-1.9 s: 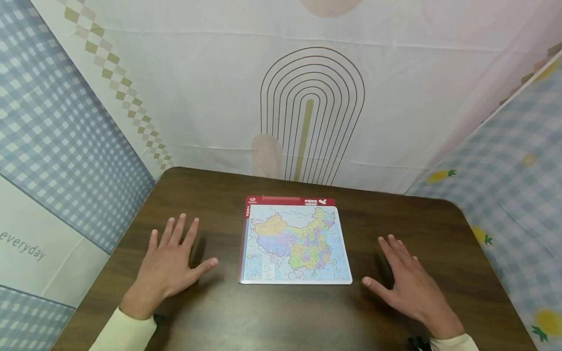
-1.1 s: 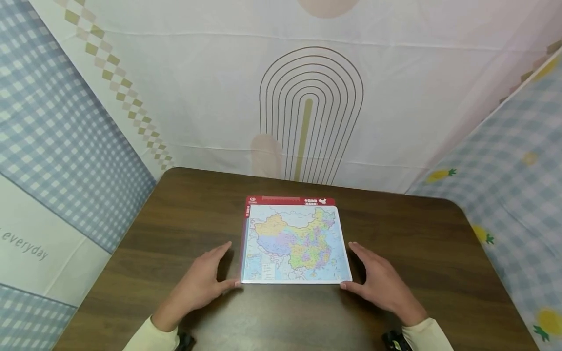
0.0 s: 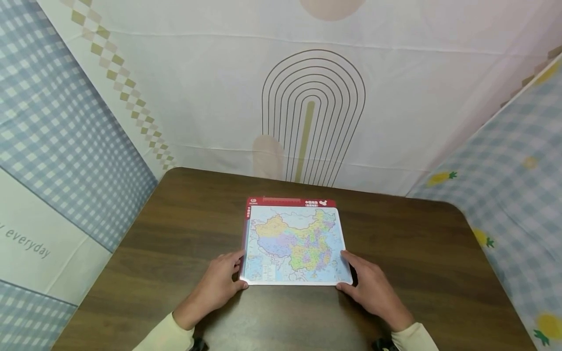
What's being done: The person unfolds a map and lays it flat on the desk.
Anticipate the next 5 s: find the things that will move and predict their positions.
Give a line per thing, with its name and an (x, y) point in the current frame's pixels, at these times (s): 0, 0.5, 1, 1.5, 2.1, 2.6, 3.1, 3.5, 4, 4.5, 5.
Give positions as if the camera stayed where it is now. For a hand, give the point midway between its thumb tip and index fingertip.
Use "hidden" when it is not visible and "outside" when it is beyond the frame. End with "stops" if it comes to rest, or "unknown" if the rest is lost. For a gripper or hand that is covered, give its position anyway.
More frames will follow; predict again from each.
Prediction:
folding map with red border: (294, 241) (292, 242) (290, 243) (288, 244) (284, 245) stops
left hand: (249, 268) (248, 270) (253, 278) (256, 285) (262, 292) (258, 287) (235, 255) (226, 232) (234, 226) stops
right hand: (341, 267) (340, 267) (343, 260) (342, 251) (341, 246) (339, 248) (308, 266) (280, 288) (267, 297) (268, 295) (273, 292)

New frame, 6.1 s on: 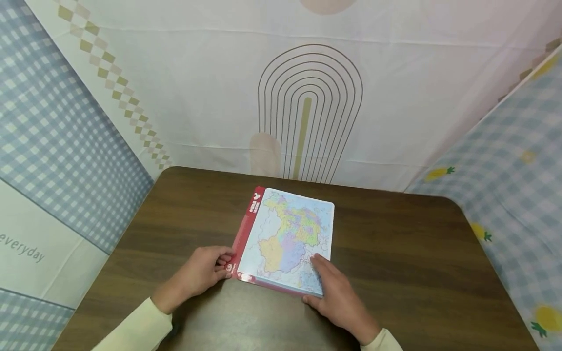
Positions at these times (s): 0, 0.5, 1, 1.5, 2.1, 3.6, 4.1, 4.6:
left hand: (236, 264) (241, 278) (243, 277) (242, 278) (241, 277) (243, 276) stops
right hand: (308, 278) (316, 274) (309, 276) (281, 278) (264, 276) (273, 271) (270, 271) (281, 269)

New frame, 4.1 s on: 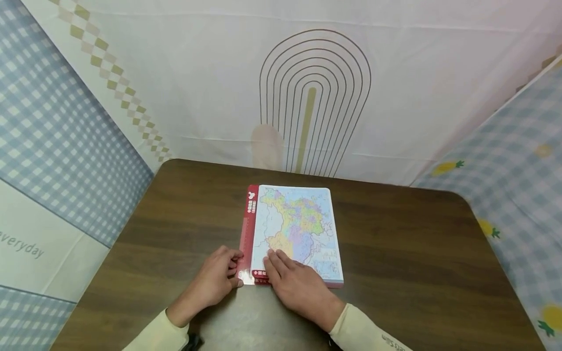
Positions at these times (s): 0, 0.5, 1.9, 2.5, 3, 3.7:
folding map with red border: (292, 233) (293, 232) (299, 233) (309, 230) (331, 234) (341, 241)
left hand: (245, 270) (246, 270) (234, 266) (208, 266) (207, 265) (204, 263)
right hand: (272, 268) (283, 266) (371, 237) (409, 254) (451, 286) (464, 303)

